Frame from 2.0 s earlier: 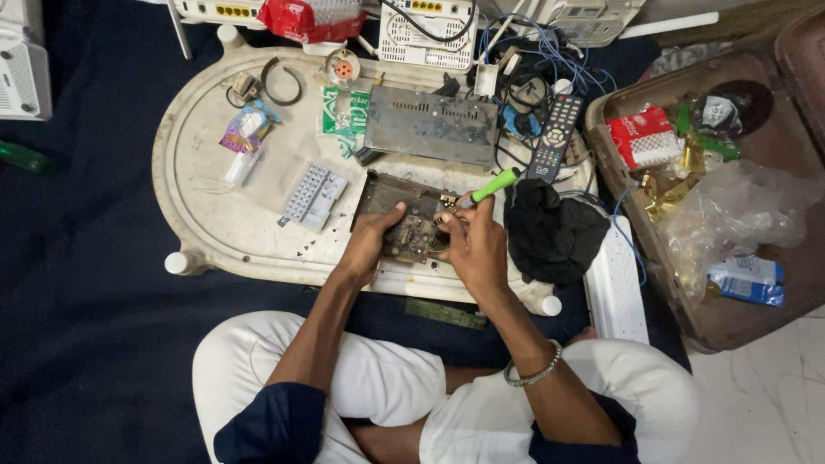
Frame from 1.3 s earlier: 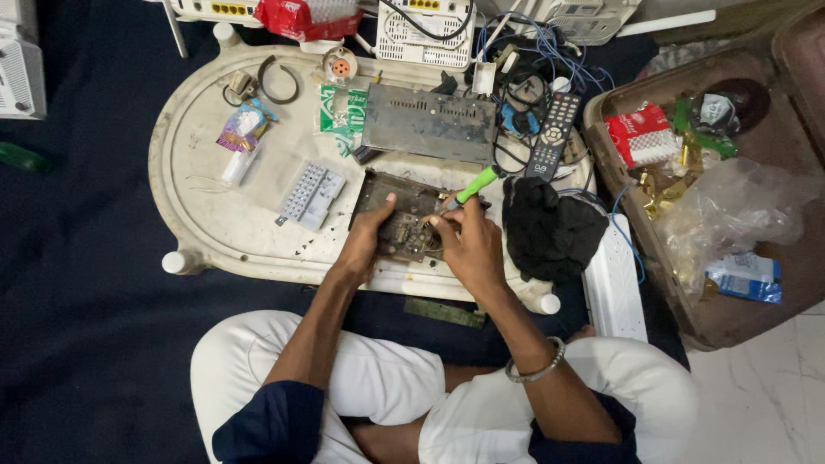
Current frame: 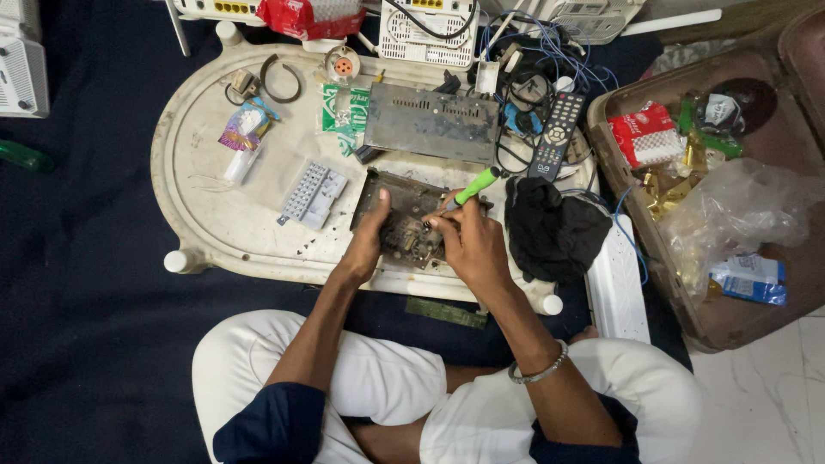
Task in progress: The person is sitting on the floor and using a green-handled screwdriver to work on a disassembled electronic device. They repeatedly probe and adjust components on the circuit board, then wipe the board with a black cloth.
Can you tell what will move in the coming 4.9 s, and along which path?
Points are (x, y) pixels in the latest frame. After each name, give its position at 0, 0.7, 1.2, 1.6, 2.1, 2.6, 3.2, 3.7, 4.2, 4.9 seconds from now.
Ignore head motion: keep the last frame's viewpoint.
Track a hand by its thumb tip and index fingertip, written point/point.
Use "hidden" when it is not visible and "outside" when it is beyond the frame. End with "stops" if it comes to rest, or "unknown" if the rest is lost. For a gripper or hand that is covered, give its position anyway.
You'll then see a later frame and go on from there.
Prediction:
green-handled screwdriver: (465, 193) (464, 192) (461, 198) (462, 221) (468, 217) (462, 211) (461, 167) (455, 185) (434, 185) (434, 185)
black cloth: (556, 231) (556, 231) (556, 231) (556, 231) (556, 231) (556, 231) (556, 231) (556, 231) (569, 234) (451, 211)
small dusty circuit board: (410, 240) (410, 240) (410, 240) (410, 240) (410, 240) (410, 239) (400, 223) (395, 216) (397, 202) (404, 209)
open metal device chassis: (411, 215) (409, 215) (406, 215) (405, 215) (406, 216) (410, 220) (423, 225) (420, 233) stops
left hand: (383, 193)/(418, 207) (383, 194)/(419, 208) (376, 190)/(413, 196) (372, 189)/(413, 199) (375, 193)/(412, 202) (388, 197)/(422, 224) (405, 202)/(405, 203) (410, 214)/(394, 194) (405, 207)/(398, 191) (419, 218)/(415, 198)
right hand: (436, 216)/(448, 199) (437, 218)/(451, 201) (433, 220)/(443, 203) (426, 224)/(444, 215) (432, 223)/(447, 215) (428, 222)/(442, 210) (498, 200)/(486, 176) (486, 198)/(488, 178) (526, 227)/(546, 174) (429, 229)/(429, 191)

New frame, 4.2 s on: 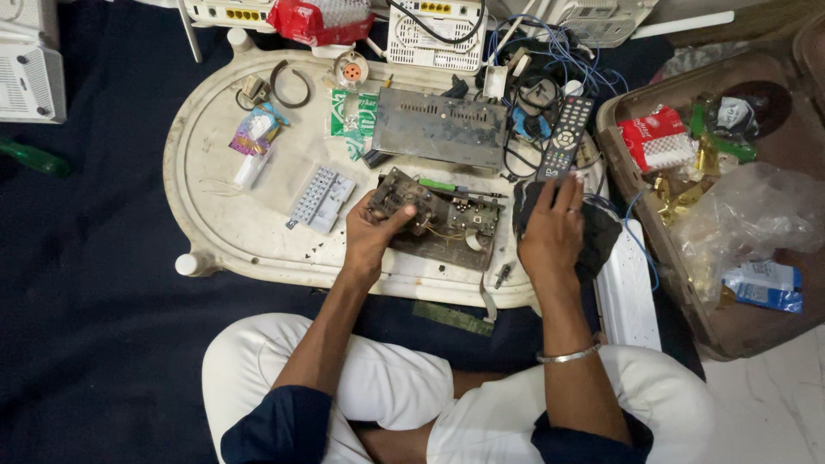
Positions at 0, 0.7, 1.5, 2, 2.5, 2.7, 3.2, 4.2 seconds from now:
black cloth: (575, 235) (452, 210) (450, 213) (461, 206) (473, 221) (493, 194) (434, 201) (492, 190)
small dusty circuit board: (404, 204) (411, 211) (410, 204) (407, 200) (429, 220) (428, 218) (417, 223) (422, 220)
left hand: (412, 209)/(405, 193) (426, 220)/(422, 200) (428, 219)/(423, 197) (421, 212)/(408, 182) (441, 236)/(438, 202) (437, 227)/(433, 201) (381, 197)/(407, 169) (401, 204)/(430, 198)
right hand: (533, 229)/(554, 176) (435, 231)/(435, 193) (488, 217)/(466, 201) (508, 206)/(491, 187) (490, 195)/(503, 172) (526, 204)/(523, 181) (467, 232)/(431, 183) (521, 191)/(531, 163)

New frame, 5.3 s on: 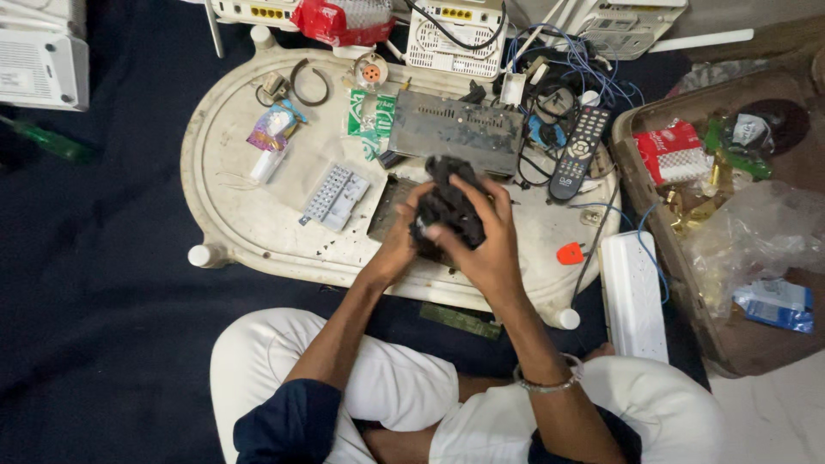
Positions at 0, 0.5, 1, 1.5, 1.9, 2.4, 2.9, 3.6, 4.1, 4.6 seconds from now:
black cloth: (449, 206) (539, 188) (466, 196) (418, 220) (528, 198) (454, 215) (435, 220) (468, 218) (433, 229) (445, 244)
small dusty circuit board: (419, 222) (427, 217) (417, 210) (423, 212) (427, 214) (424, 209) (428, 215) (435, 224) (431, 208) (420, 213)
left hand: (403, 206)/(434, 186) (385, 194)/(439, 179) (363, 186)/(412, 158) (375, 187)/(420, 173) (421, 199)/(420, 178) (423, 200)/(428, 201) (408, 198)/(441, 189) (415, 192)/(448, 197) (411, 194)/(445, 193) (395, 185)/(432, 187)
right hand: (437, 232)/(456, 183) (541, 205)/(583, 179) (473, 247)/(462, 198) (446, 249)/(423, 202) (529, 206)/(546, 186) (460, 228)/(450, 191) (446, 239)/(429, 199) (469, 222)/(474, 195) (428, 247)/(418, 225) (434, 245)/(425, 227)

